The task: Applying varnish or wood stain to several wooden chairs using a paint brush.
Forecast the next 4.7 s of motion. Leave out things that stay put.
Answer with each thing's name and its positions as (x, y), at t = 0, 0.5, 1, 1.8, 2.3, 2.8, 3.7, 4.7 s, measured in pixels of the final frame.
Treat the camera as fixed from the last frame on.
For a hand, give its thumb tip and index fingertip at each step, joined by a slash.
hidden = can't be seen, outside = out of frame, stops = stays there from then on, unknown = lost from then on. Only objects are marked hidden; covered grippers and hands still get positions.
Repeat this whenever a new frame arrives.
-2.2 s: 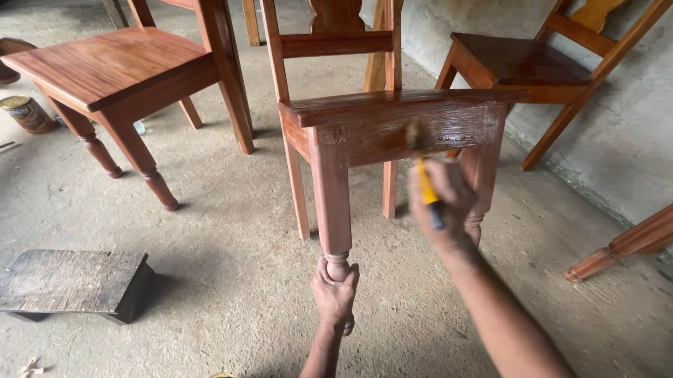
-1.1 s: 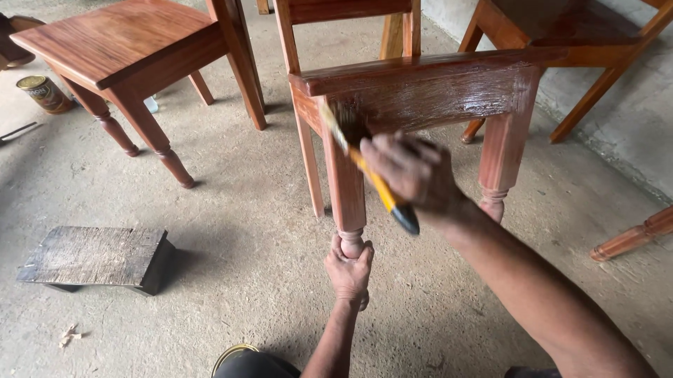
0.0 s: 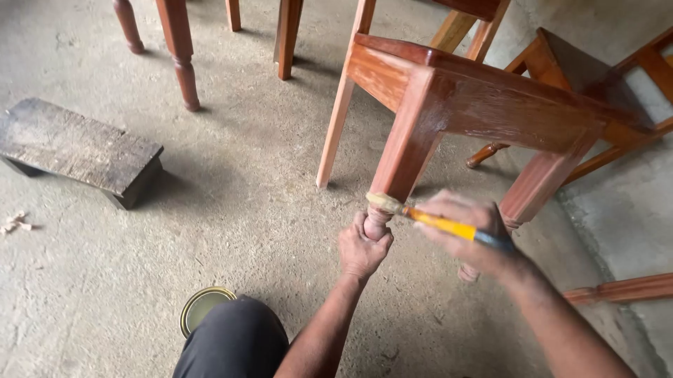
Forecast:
yellow-handled paint brush: (440, 223) (378, 172) (326, 171) (402, 268) (414, 262) (462, 179) (452, 228) (521, 125)
reddish wooden chair with pale turned feet: (463, 103) (466, 95) (469, 95) (484, 103) (467, 101) (471, 91) (437, 100) (473, 79)
right hand: (419, 224)/(420, 219) (371, 181)/(374, 174) (340, 174)/(339, 176) (392, 259)/(390, 244) (410, 251)/(415, 239) (445, 181)/(451, 175) (443, 219)/(438, 227) (523, 107)/(509, 104)

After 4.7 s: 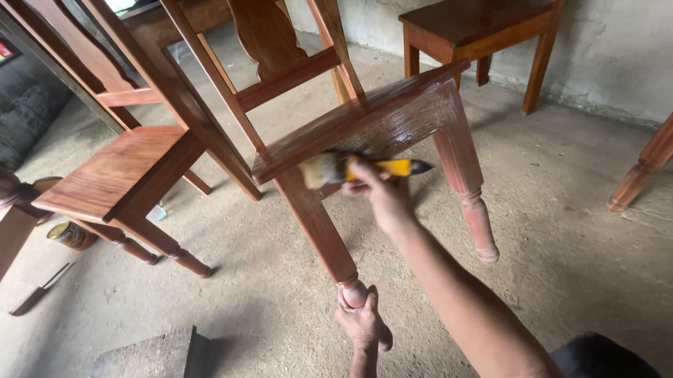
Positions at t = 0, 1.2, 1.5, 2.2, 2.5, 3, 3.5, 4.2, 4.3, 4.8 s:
yellow-handled paint brush: (366, 169) (501, 125) (527, 220) (432, 194) (438, 185) (434, 177) (448, 228) (441, 225) (433, 225) (477, 240)
reddish wooden chair with pale turned feet: (352, 128) (349, 144) (360, 142) (366, 150) (360, 152) (355, 153) (362, 153) (366, 151) (367, 146) (373, 149)
right hand: (353, 161)/(349, 160) (487, 114)/(490, 117) (522, 207)/(517, 214) (446, 186)/(427, 181) (448, 178)/(432, 167) (443, 175)/(432, 159) (451, 225)/(443, 219) (447, 219)/(436, 209) (447, 221)/(436, 210) (482, 236)/(474, 232)

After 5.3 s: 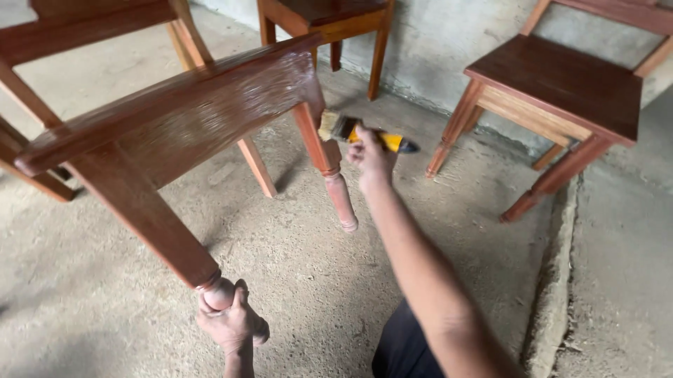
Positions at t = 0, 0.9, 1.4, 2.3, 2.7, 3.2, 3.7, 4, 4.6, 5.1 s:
yellow-handled paint brush: (368, 135) (389, 175) (301, 198) (310, 179) (288, 162) (287, 156) (284, 157) (294, 164) (290, 151) (296, 172)
right hand: (352, 131)/(359, 137) (379, 166)/(383, 171) (315, 190)/(301, 182) (321, 177)/(306, 171) (297, 156)/(290, 152) (296, 148)/(285, 141) (295, 153)/(284, 138) (300, 161)/(285, 146) (306, 150)/(283, 135) (300, 173)/(296, 170)

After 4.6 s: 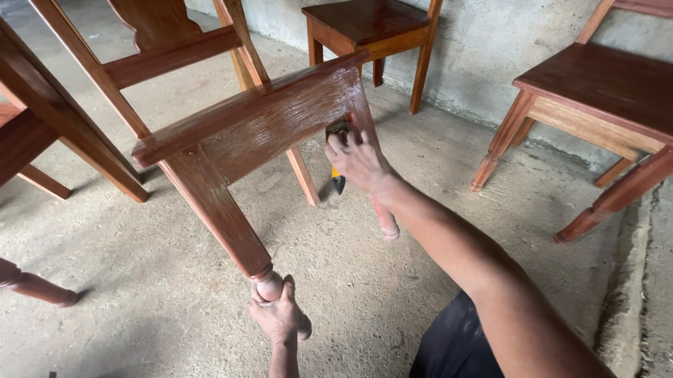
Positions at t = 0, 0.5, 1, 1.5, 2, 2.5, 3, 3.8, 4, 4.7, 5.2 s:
yellow-handled paint brush: (338, 158) (343, 177) (400, 157) (386, 145) (409, 142) (282, 201) (347, 178) (300, 187) (299, 182) (374, 140) (347, 178)
right hand: (353, 157)/(332, 142) (346, 178)/(343, 175) (396, 153)/(396, 158) (369, 141)/(384, 141) (396, 134)/(404, 137) (271, 202)/(277, 194) (336, 171)/(332, 172) (297, 181)/(293, 184) (296, 178)/(293, 182) (376, 130)/(373, 131) (341, 170)/(346, 164)

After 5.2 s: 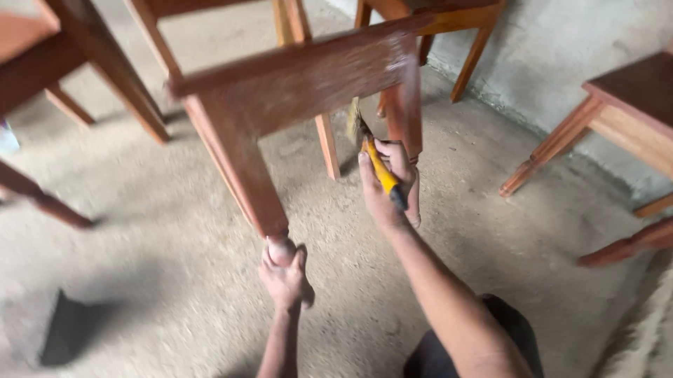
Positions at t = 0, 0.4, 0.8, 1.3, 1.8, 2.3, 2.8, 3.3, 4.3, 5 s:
yellow-handled paint brush: (374, 158) (376, 130) (393, 114) (378, 124) (385, 123) (352, 139) (409, 119) (295, 148) (283, 131) (361, 97)
reddish wooden chair with pale turned feet: (305, 82) (301, 108) (288, 120) (286, 120) (288, 110) (286, 95) (296, 91) (301, 80) (298, 74) (296, 81)
right hand: (370, 148)/(377, 143) (369, 127)/(380, 128) (388, 111)/(400, 116) (373, 113)/(381, 115) (379, 119)/(392, 123) (336, 141)/(342, 132) (400, 111)/(408, 111) (284, 139)/(292, 137) (269, 133)/(272, 121) (356, 82)/(361, 86)

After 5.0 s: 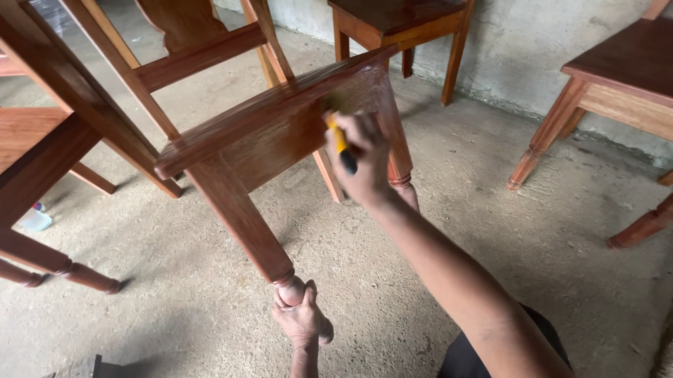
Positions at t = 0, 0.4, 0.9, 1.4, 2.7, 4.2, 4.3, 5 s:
yellow-handled paint brush: (338, 136) (412, 86) (291, 172) (372, 113) (307, 132) (206, 210) (222, 202) (298, 183)
reddish wooden chair with pale turned feet: (282, 126) (276, 128) (276, 128) (281, 125) (268, 124) (279, 112) (279, 113) (264, 122)
right hand: (331, 124)/(336, 127) (404, 80)/(406, 74) (279, 163)/(286, 154) (363, 110)/(367, 99) (290, 140)/(294, 127) (197, 203)/(201, 196) (206, 197)/(209, 188) (294, 177)/(289, 182)

